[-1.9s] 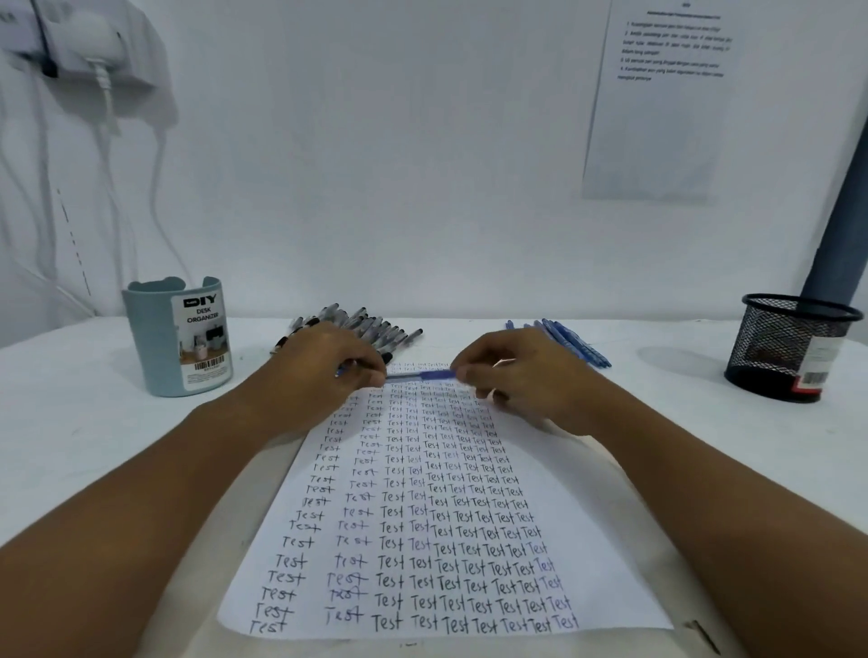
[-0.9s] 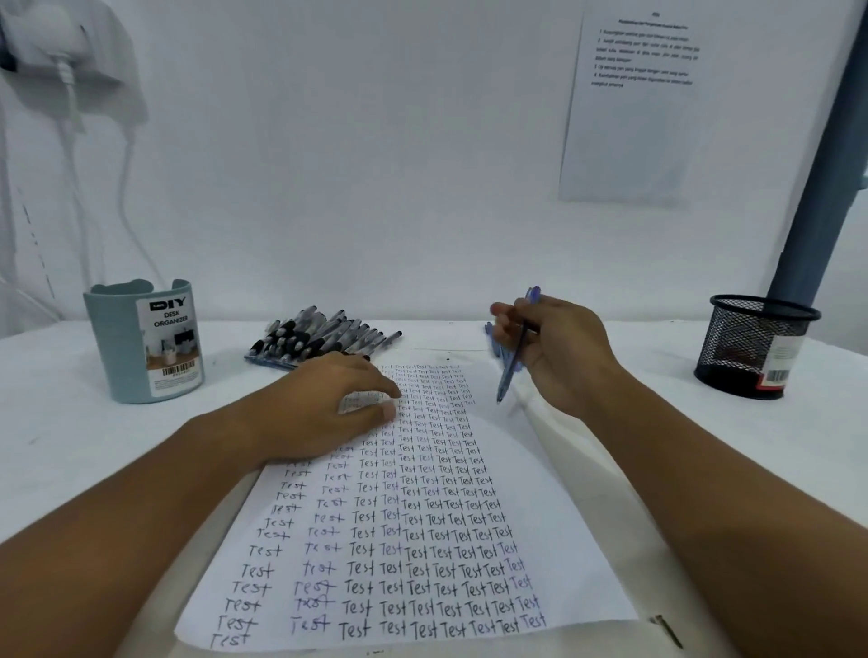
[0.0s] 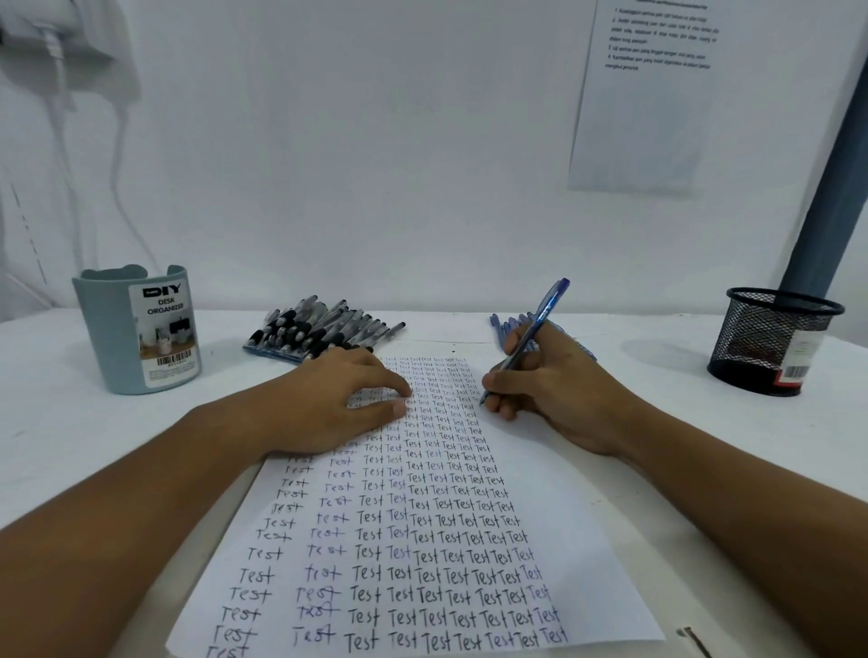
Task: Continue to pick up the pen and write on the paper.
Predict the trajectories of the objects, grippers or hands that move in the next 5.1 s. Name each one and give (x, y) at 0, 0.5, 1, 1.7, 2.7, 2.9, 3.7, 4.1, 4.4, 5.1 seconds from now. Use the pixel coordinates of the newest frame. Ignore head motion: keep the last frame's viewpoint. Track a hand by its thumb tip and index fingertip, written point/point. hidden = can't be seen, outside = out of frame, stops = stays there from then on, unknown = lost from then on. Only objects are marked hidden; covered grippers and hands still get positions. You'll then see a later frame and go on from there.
blue ballpoint pen: (525, 342) (521, 345) (521, 343) (533, 340) (497, 317) (498, 320) (513, 335) (540, 313) hidden hidden
blue ballpoint pen: (281, 355) (281, 355) (281, 355) (281, 355) (296, 361) (293, 369) (362, 368) (375, 365) (381, 367) (405, 358)
left hand: (410, 403)/(419, 393) (406, 405)/(419, 393) (409, 404)/(417, 393) (407, 405)/(419, 393) (276, 364)/(286, 343) (276, 363)/(285, 353) (331, 358)/(349, 359) (359, 364)/(368, 360) (368, 365)/(376, 360) (391, 360)/(403, 352)
right hand: (488, 384)/(512, 351) (486, 386)/(507, 355) (487, 385)/(508, 356) (495, 380)/(514, 350) (487, 273)/(473, 293) (487, 279)/(469, 304) (507, 322)/(516, 320) (539, 317)/(535, 331) (533, 323)/(542, 339) (460, 340)/(458, 336)

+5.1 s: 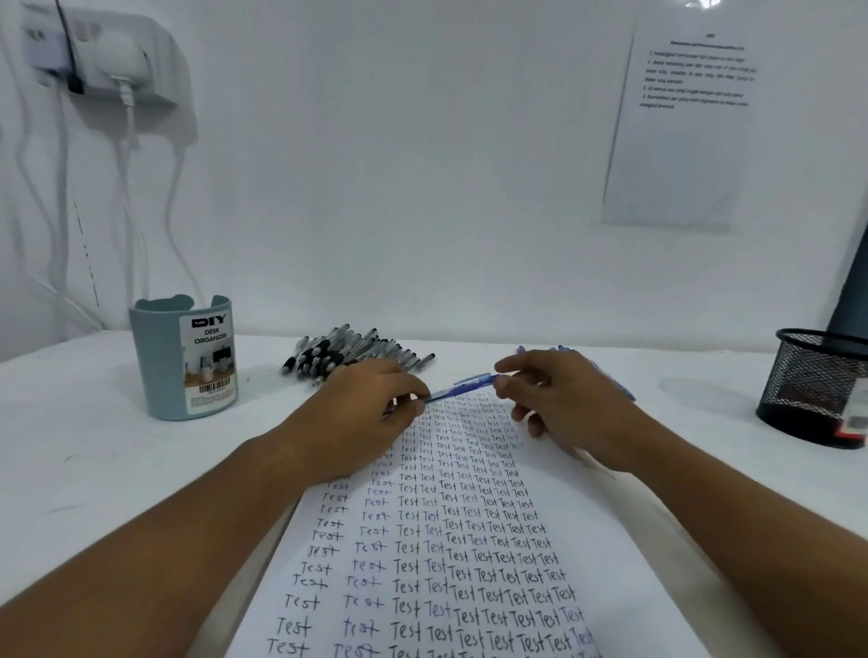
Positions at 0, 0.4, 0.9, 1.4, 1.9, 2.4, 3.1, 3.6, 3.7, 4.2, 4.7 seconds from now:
blue ballpoint pen: (441, 395) (456, 386) (582, 392) (567, 369) (570, 390) (571, 392) (577, 392) (573, 389) (574, 390) (579, 392) (564, 358)
left hand: (426, 395)/(437, 387) (434, 391)/(435, 391) (448, 397)/(452, 386) (462, 444)/(470, 419) (466, 453)/(475, 426) (466, 454)/(479, 428) (467, 456)/(479, 428) (464, 456)/(476, 428) (465, 455)/(477, 427) (465, 453)/(479, 426) (431, 413)/(439, 398)
right hand: (495, 377)/(492, 372) (522, 355)/(510, 362) (581, 345)/(566, 321) (562, 336)/(552, 346) (529, 415)/(546, 395) (528, 430)/(543, 402) (531, 431)/(547, 402) (531, 432)/(546, 406) (530, 436)/(546, 407) (533, 432)/(548, 404) (550, 325)/(538, 360)

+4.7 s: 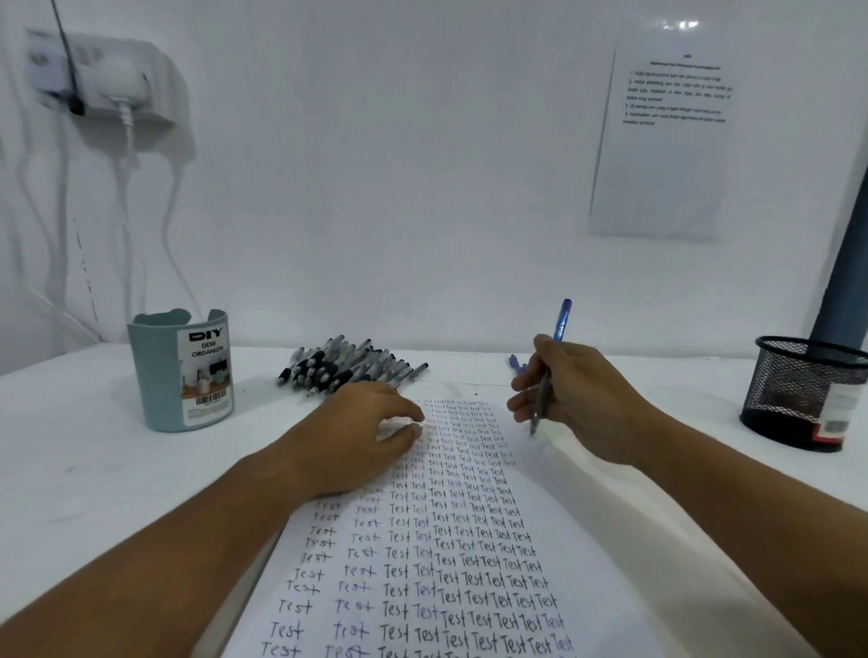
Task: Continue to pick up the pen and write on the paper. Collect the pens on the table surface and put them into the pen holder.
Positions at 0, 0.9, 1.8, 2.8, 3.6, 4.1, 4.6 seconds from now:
teal desk organizer cup: (183, 370) (183, 370) (183, 370) (346, 371) (378, 398) stops
bunch of blue pens: (521, 366) (521, 366) (521, 366) (521, 366) (542, 385) (535, 381) (543, 376)
left hand: (423, 422)/(431, 408) (440, 431)/(445, 411) (273, 337)/(252, 277) (379, 379)/(319, 273) (367, 347)/(350, 291) (311, 319)/(331, 314) (306, 317)/(326, 310)
right hand: (538, 336)/(526, 370) (544, 357)/(556, 354) (525, 360)/(533, 373) (518, 393)/(513, 393) (530, 358)/(562, 354) (501, 387)/(541, 385) (530, 381)/(542, 383)

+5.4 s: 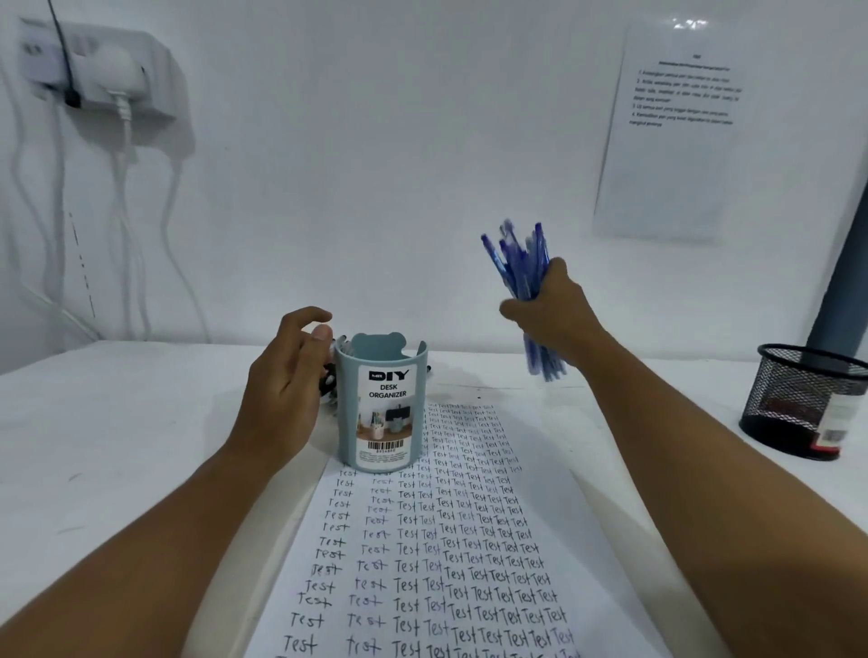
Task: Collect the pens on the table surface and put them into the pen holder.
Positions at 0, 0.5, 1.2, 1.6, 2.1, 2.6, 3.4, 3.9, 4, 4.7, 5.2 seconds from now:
bunch of blue pens: (529, 298) (429, 249) (387, 263) (371, 274) (392, 328) stops
black mesh pen holder: (804, 402) (804, 402) (804, 402) (804, 402) (804, 402) (804, 402) (804, 402) (804, 402) (830, 405) (610, 360) (520, 391)
left hand: (321, 328)/(337, 319) (301, 331)/(315, 329) (300, 331)/(316, 331) (300, 331)/(315, 332) (294, 328)/(315, 334) (294, 336)/(319, 359) (292, 334)/(315, 327) (316, 332)/(341, 331) (321, 334)/(339, 323) (400, 388)/(342, 294) (404, 404)/(335, 296)
right hand: (504, 305)/(528, 284) (400, 248)/(409, 239) (355, 274)/(380, 231) (342, 273)/(377, 231) (362, 309)/(392, 228) (386, 258)/(387, 271) (574, 340)/(586, 338) (731, 388)/(760, 358) (733, 388)/(756, 360) (608, 345)/(609, 332) (527, 371)/(525, 358)

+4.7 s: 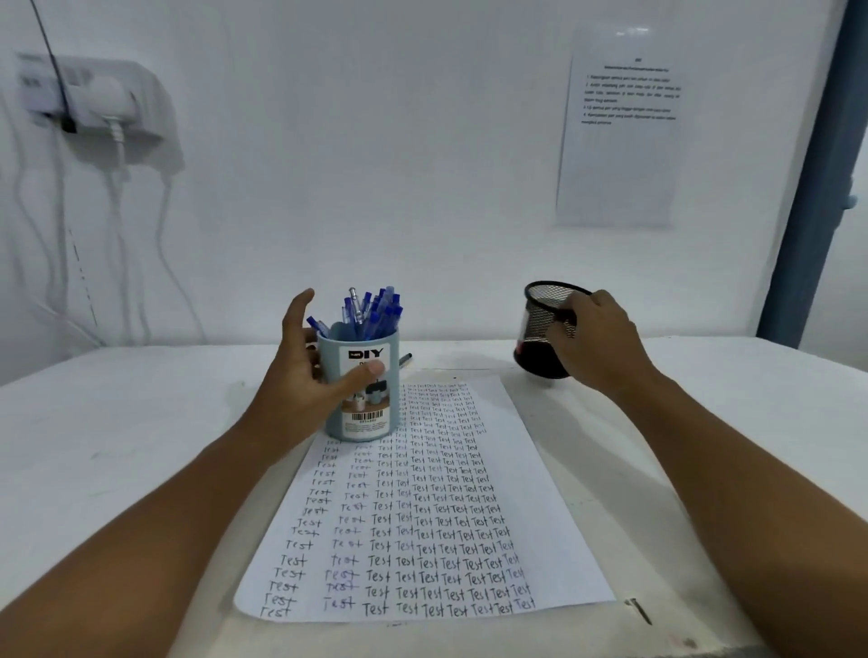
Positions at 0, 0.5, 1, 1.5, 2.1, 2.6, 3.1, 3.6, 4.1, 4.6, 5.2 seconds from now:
teal desk organizer cup: (359, 384) (356, 382) (349, 382) (292, 389) (233, 389) (201, 367) stops
bunch of blue pens: (366, 319) (363, 319) (357, 319) (300, 321) (234, 321) (205, 306) stops
black mesh pen holder: (552, 330) (478, 361) (474, 369) (479, 363) stops
bunch of black pens: hidden hidden (359, 367) (359, 367) (359, 367) (359, 367) (359, 367) (358, 372) (365, 374) (373, 378) (376, 378)
left hand: (375, 365)/(321, 286) (379, 378)/(315, 289) (373, 382)/(307, 289) (313, 384)/(251, 287) (271, 383)/(170, 280) (267, 358)/(205, 283) (315, 346)/(317, 327) (315, 333)/(276, 332) (347, 340)/(297, 346) (343, 350)/(300, 351) (340, 351)/(312, 353)
right hand: (560, 321)/(563, 311) (488, 347)/(488, 336) (477, 349)/(491, 351) (468, 347)/(486, 323) (434, 325)/(452, 324) (404, 352)/(414, 349) (392, 358)/(398, 367) (336, 340)/(387, 344) (338, 356)/(390, 345) (342, 366)/(389, 349) (342, 373)/(374, 354)

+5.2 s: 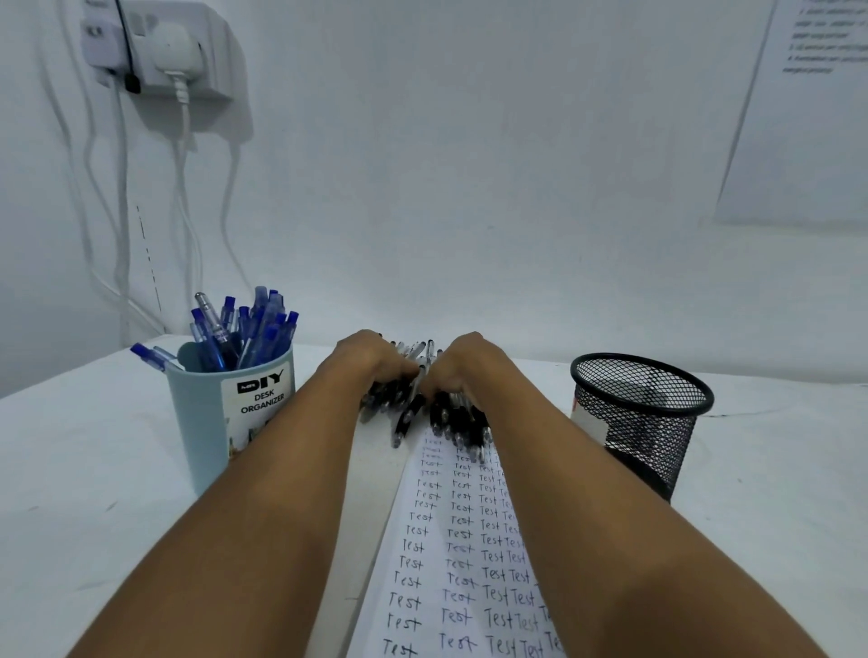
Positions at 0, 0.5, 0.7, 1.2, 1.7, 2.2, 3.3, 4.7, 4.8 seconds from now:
bunch of black pens: (388, 377) (388, 373) (388, 370) (374, 361) (390, 309) (484, 250) (653, 225) (623, 371) (623, 371)
bunch of black pens: (457, 407) (456, 412) (453, 407) (449, 403) (486, 326) (685, 253) (672, 383) stops
left hand: (415, 368)/(383, 368) (416, 370)/(384, 366) (416, 367)/(385, 363) (401, 380)/(378, 370) (411, 334)/(389, 318) (516, 276)/(488, 247) (667, 275)/(637, 210) (624, 275)/(633, 262) (601, 248)/(619, 255)
right hand: (417, 397)/(455, 373) (423, 392)/(457, 363) (432, 390)/(458, 354) (438, 377)/(462, 353) (474, 288)/(516, 254) (652, 221)/(710, 152) (688, 257)/(686, 240) (780, 251)/(703, 265) (795, 242)/(739, 229)

